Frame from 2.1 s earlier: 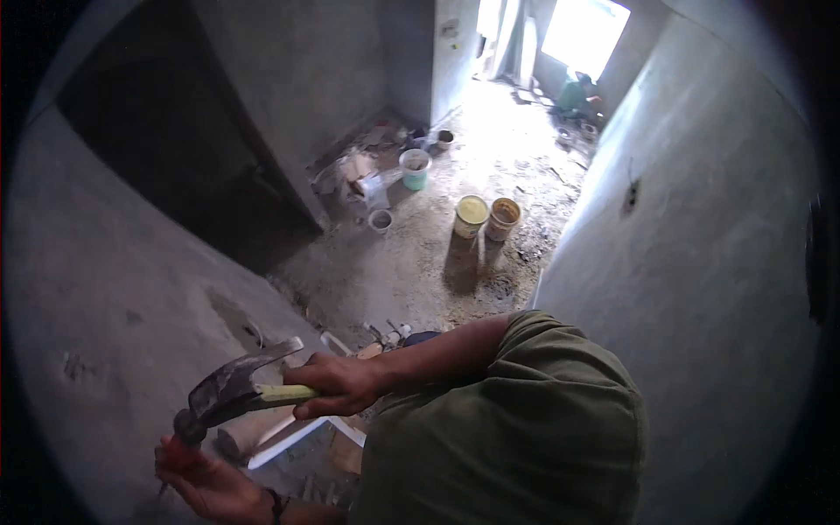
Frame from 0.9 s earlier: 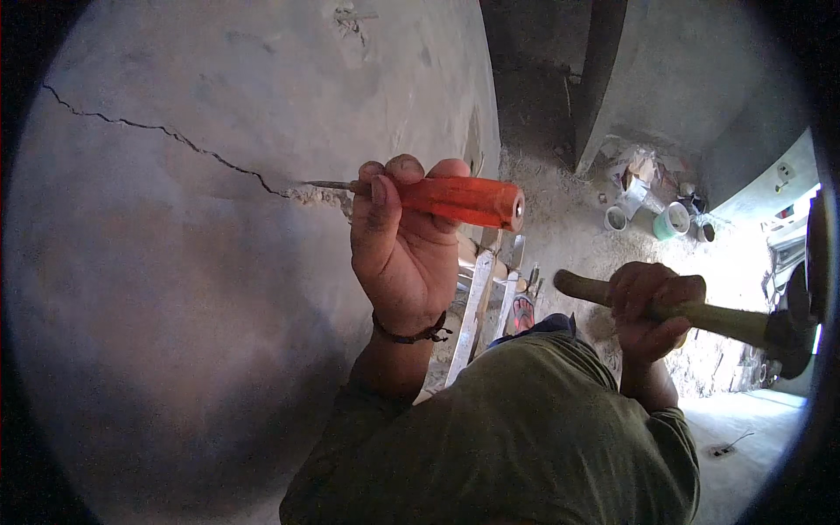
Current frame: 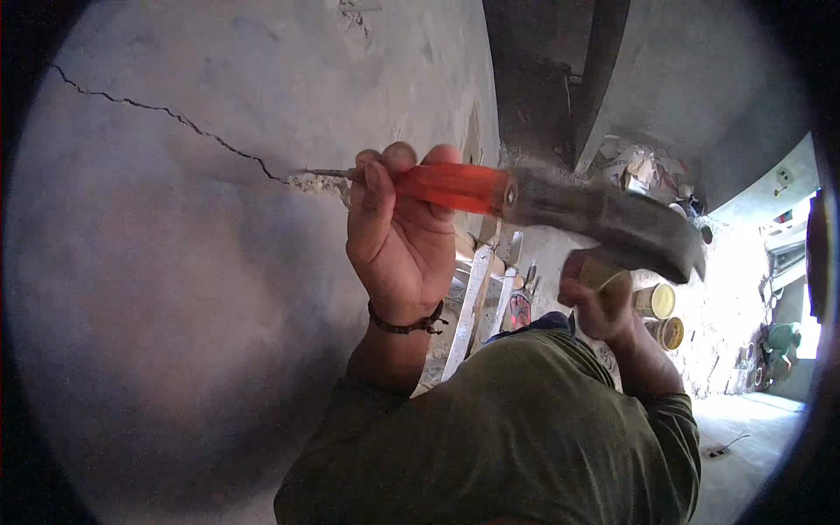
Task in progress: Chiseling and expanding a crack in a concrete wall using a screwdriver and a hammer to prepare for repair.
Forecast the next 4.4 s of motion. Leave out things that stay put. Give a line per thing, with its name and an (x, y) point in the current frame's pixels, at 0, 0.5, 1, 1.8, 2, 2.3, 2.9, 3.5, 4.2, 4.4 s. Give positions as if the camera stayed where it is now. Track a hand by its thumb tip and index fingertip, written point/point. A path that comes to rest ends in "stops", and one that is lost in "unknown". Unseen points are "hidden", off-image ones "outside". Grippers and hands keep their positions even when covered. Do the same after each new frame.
red-handled screwdriver: (413, 182) (407, 186) (411, 194) (462, 216) (444, 203) (433, 191) (433, 197) (411, 197) (443, 210) (451, 213)
claw hammer with yellow-green handle: (610, 260) (618, 257) (690, 294) (610, 227) (610, 225) (649, 243) (689, 262) (643, 227) (619, 243) (610, 242)
left hand: (362, 172)/(385, 162) (358, 179)/(377, 167) (360, 184)/(381, 171) (442, 197)/(442, 188) (416, 184)/(421, 174) (396, 176)/(407, 164) (400, 183)/(424, 178) (380, 180)/(387, 171) (420, 196)/(421, 186) (426, 199)/(436, 192)
right hand: (563, 283)/(571, 276) (587, 280)/(587, 276) (629, 308)/(613, 275) (588, 256)/(573, 259) (591, 254)/(575, 257) (616, 268)/(594, 257) (638, 280)/(615, 252) (610, 262)/(592, 254) (600, 263)/(588, 271) (594, 263)/(580, 267)

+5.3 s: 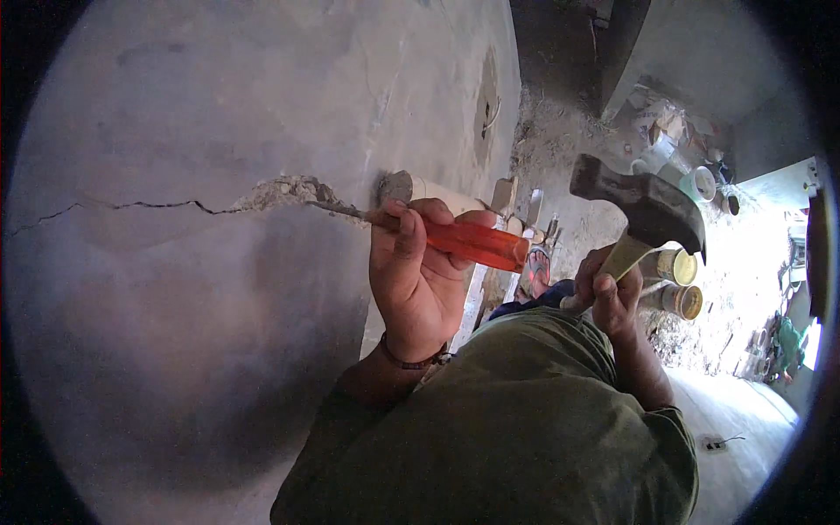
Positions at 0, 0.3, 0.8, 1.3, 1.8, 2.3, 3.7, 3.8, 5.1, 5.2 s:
red-handled screwdriver: (434, 235) (430, 229) (427, 224) (389, 210) (371, 198) (407, 243) (342, 247) (342, 248) (315, 232) (367, 238)
claw hammer with yellow-green handle: (626, 255) (655, 278) (652, 229) (694, 297) (738, 322) (657, 247) (756, 354) (753, 395) (640, 246) (670, 257)
left hand: (398, 217)/(417, 207) (393, 213)/(409, 201) (390, 207)/(400, 184) (345, 196)/(358, 176) (321, 184)/(346, 172) (366, 224)/(368, 199) (283, 229)/(309, 219) (279, 229)/(312, 218) (266, 223)/(292, 217) (313, 222)/(333, 207)
right hand: (604, 281)/(592, 268) (619, 298)/(595, 286) (617, 259)/(601, 252) (647, 321)/(631, 274) (660, 307)/(633, 287) (630, 286)/(611, 267) (710, 370)/(692, 302) (682, 380)/(669, 320) (610, 286)/(610, 282) (634, 300)/(620, 280)

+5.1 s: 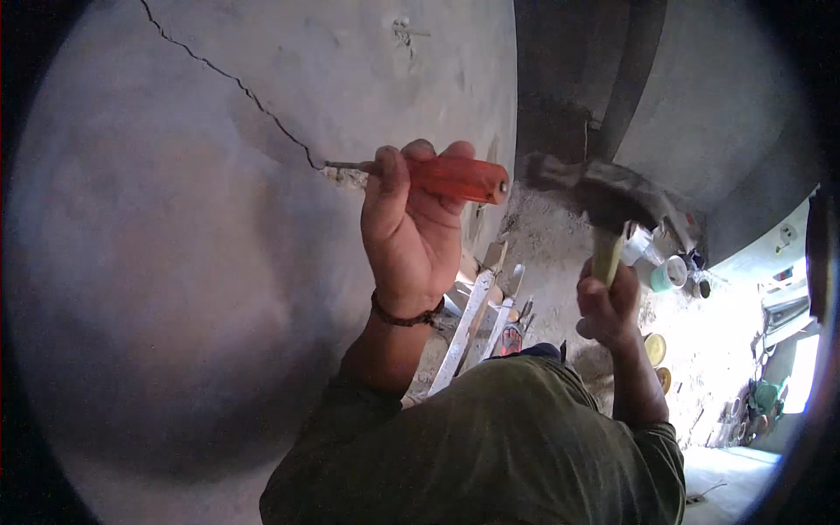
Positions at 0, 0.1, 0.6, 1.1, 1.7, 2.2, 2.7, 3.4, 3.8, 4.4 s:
red-handled screwdriver: (420, 173) (438, 198) (453, 238) (461, 228) (450, 240) (432, 257) (469, 208) (414, 184) (447, 214) (463, 236)
claw hammer with yellow-green handle: (608, 249) (630, 253) (631, 244) (620, 245) (611, 244) (571, 246) (588, 249) (574, 243) (584, 237) (576, 227)
left hand: (386, 160)/(412, 157) (406, 179)/(421, 174) (474, 231)/(464, 225) (449, 207)/(455, 189) (437, 219)/(441, 196) (410, 232)/(414, 211) (458, 190)/(447, 178) (431, 170)/(416, 172) (448, 197)/(438, 189) (477, 226)/(466, 214)
right hand: (588, 272)/(588, 287) (607, 278)/(595, 284) (616, 276)/(598, 280) (611, 275)/(590, 281) (602, 271)/(584, 281) (562, 274)/(557, 276) (580, 270)/(572, 283) (570, 265)/(562, 281) (578, 261)/(569, 276) (572, 248)/(564, 266)

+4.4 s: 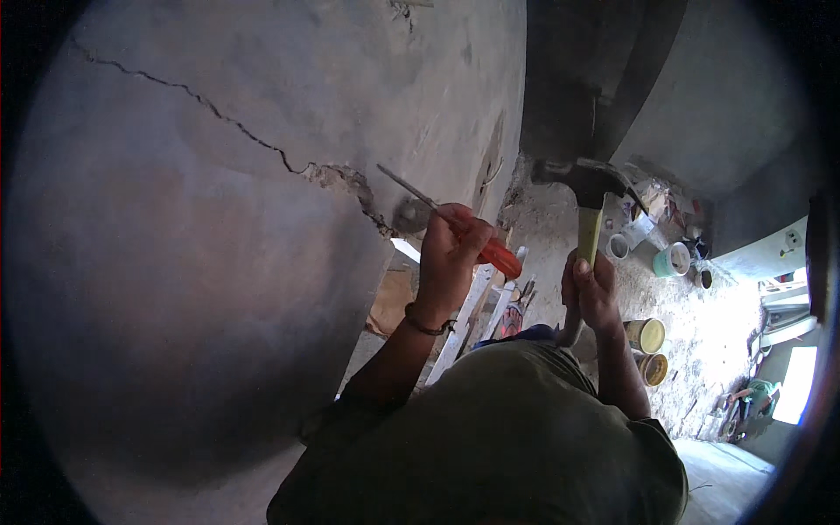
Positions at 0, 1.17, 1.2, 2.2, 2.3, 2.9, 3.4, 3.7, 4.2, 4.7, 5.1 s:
red-handled screwdriver: (466, 234) (450, 210) (448, 213) (426, 195) (421, 191) (419, 210) (438, 258) (442, 249) (442, 254) (428, 250) (408, 264)
claw hammer with yellow-green handle: (589, 230) (654, 256) (656, 260) (638, 302) (710, 317) (641, 247) (592, 246) (603, 240) (644, 239) (617, 328) (680, 416)
left hand: (481, 223)/(469, 209) (415, 192)/(415, 164) (413, 192)/(411, 164) (373, 179)/(405, 169) (368, 176)/(399, 166) (441, 201)/(423, 187) (457, 255)/(444, 228) (445, 239)/(432, 213) (422, 242)/(425, 207) (376, 231)/(395, 209) (350, 231)/(381, 209)
right hand: (583, 254)/(572, 269) (634, 286)/(607, 277) (638, 292)/(611, 278) (585, 355)/(600, 318) (657, 341)/(641, 314) (595, 278)/(583, 252) (536, 305)/(538, 260) (526, 288)/(531, 265) (560, 275)/(552, 265) (570, 344)/(569, 323) (564, 373)/(578, 336)

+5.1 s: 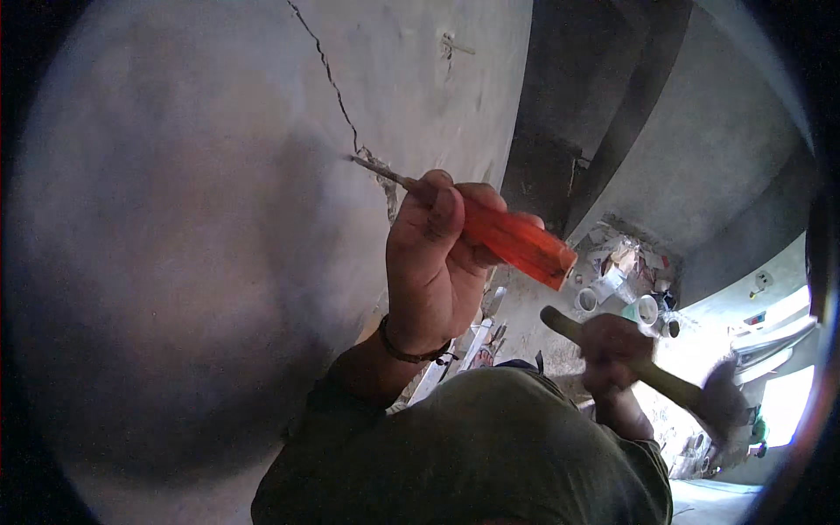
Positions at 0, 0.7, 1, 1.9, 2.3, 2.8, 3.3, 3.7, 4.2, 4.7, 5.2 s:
red-handled screwdriver: (472, 220) (514, 255) (485, 225) (478, 212) (490, 207) (492, 195) (494, 190) (498, 171) (483, 175) (488, 209) (488, 209)
claw hammer with yellow-green handle: (672, 386) (625, 318) (608, 311) (609, 295) (617, 286) (634, 291) (656, 320) (701, 329) (607, 293) (645, 272) (643, 294)
left hand: (432, 190)/(458, 177) (520, 247)/(520, 234) (476, 207)/(476, 197) (450, 191)/(470, 176) (469, 190)/(478, 170) (464, 178)/(485, 158) (465, 173)/(487, 155) (462, 156)/(486, 142) (449, 153)/(472, 139) (494, 199)/(495, 180) (465, 188)/(477, 171)
right hand: (564, 361)/(573, 331) (591, 332)/(585, 309) (580, 325)/(575, 310) (587, 310)/(574, 303) (597, 300)/(581, 291) (607, 310)/(594, 287) (601, 317)/(587, 318) (659, 322)/(633, 302) (576, 312)/(575, 296) (627, 299)/(603, 295) (619, 316)/(599, 298)

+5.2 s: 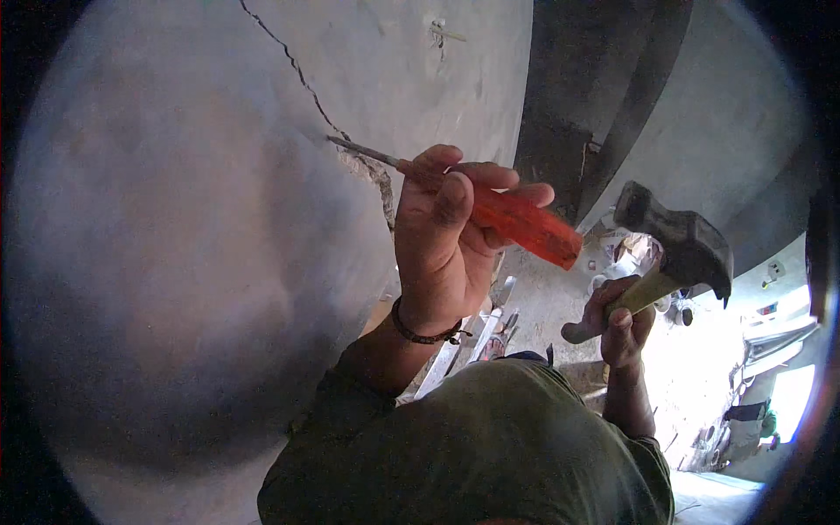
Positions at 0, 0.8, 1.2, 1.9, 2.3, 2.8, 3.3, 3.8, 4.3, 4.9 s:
red-handled screwdriver: (475, 202) (464, 189) (461, 163) (445, 143) (455, 146) (487, 240) (458, 197) (461, 189) stops
claw hammer with yellow-green handle: (650, 289) (659, 333) (627, 313) (701, 292) (668, 259) (646, 248) (647, 230) (648, 226) (656, 231) (655, 240)
left hand: (448, 181)/(462, 162) (416, 168)/(445, 156) (462, 177)/(475, 123) (436, 151)/(443, 105) (434, 152)/(447, 118) (509, 257)/(504, 238) (489, 204)/(484, 180) (491, 199)/(486, 172) (488, 191)/(484, 167) (486, 198)/(485, 170)
right hand: (624, 312)/(604, 292) (615, 350)/(606, 310) (589, 324)/(591, 303) (651, 318)/(651, 276) (632, 292)/(617, 288) (628, 282)/(601, 276) (633, 266)/(605, 261) (633, 261)/(609, 258) (641, 263)/(615, 259) (641, 270)/(613, 267)

